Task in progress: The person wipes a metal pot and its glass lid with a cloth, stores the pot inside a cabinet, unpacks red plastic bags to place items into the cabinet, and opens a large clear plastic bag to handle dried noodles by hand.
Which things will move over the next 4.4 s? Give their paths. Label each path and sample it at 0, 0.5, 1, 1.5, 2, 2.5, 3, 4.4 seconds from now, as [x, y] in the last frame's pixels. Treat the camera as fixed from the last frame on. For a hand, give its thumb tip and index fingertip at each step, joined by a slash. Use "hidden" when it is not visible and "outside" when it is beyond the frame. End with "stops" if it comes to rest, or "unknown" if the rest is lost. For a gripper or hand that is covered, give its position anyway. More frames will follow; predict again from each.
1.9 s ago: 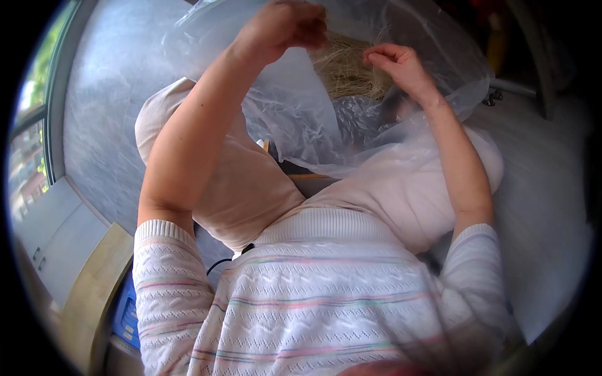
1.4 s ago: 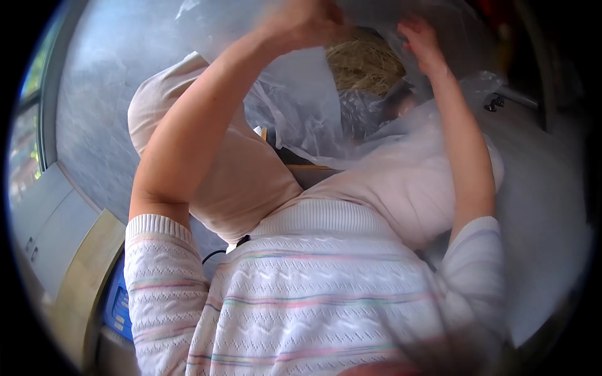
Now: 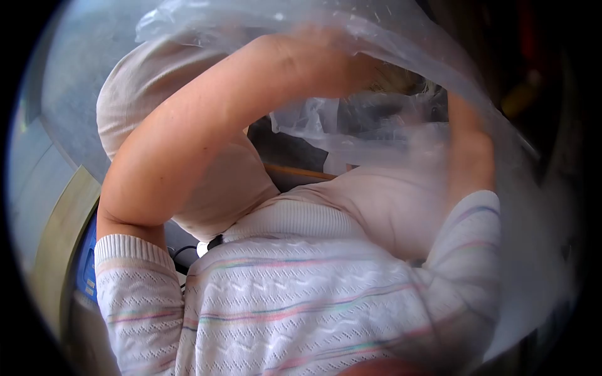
large clear plastic bag: [353, 61] [353, 79] [353, 123] [380, 104] [335, 134] stops
bundle of dried noodles: [395, 80] [373, 68] [358, 61] [372, 89] [370, 69] [363, 92] [357, 77] [342, 66]

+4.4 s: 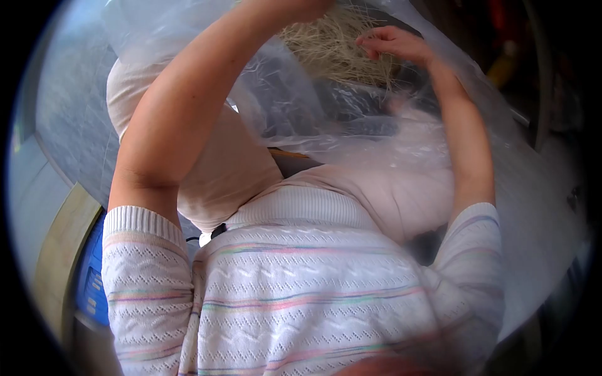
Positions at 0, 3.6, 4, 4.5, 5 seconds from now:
large clear plastic bag: [329, 89] [348, 17] [361, 40] [339, 23] [334, 35]
bundle of dried noodles: [334, 45] [347, 53] [347, 53] [339, 53] [339, 53]
left hand: [346, 3]/outside outside outside outside outside
right hand: [365, 43]/[358, 42] [307, 70]/[306, 61] [291, 88]/[284, 86] [293, 61]/[290, 59] [308, 73]/[303, 64]

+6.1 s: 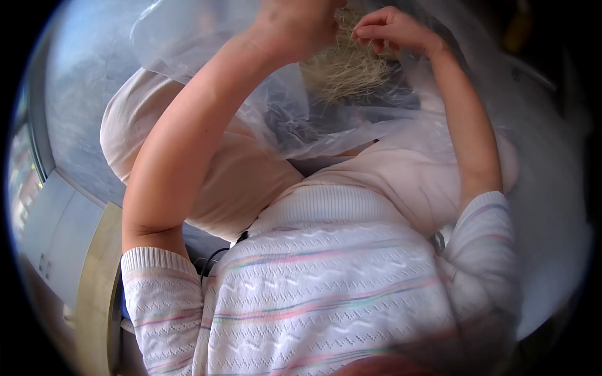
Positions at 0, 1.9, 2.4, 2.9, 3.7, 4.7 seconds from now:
large clear plastic bag: [325, 89] hidden hidden [304, 80] [288, 57] [296, 42]
bundle of dried noodles: [346, 64] hidden hidden [328, 40] [334, 32] [333, 28]

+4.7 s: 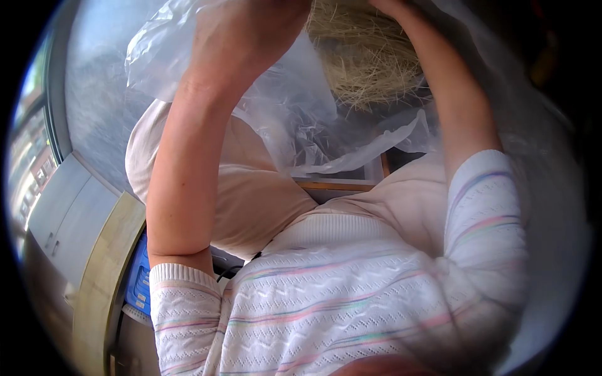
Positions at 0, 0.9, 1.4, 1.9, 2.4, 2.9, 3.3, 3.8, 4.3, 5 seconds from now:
large clear plastic bag: [325, 85] [350, 89] [350, 97] [344, 101] [322, 103] [324, 97] [326, 105] [323, 96] [319, 86] [304, 71]
bundle of dried noodles: [365, 52] [359, 38] [367, 46] [364, 46] [359, 55] [364, 51] [363, 54] [364, 54] [353, 54] [346, 85]
left hand: outside outside outside outside [276, 10]/outside outside outside [261, 12]/outside [250, 17]/[267, 2] [248, 45]/[258, 28]
right hand: outside [368, 33]/[361, 20] [350, 102]/[341, 91] [355, 97]/[343, 73] [334, 41]/[332, 44] [320, 53]/[321, 52] [327, 62]/[330, 61] [320, 44]/[324, 41] [314, 20]/[317, 22] [296, 41]/[300, 39]

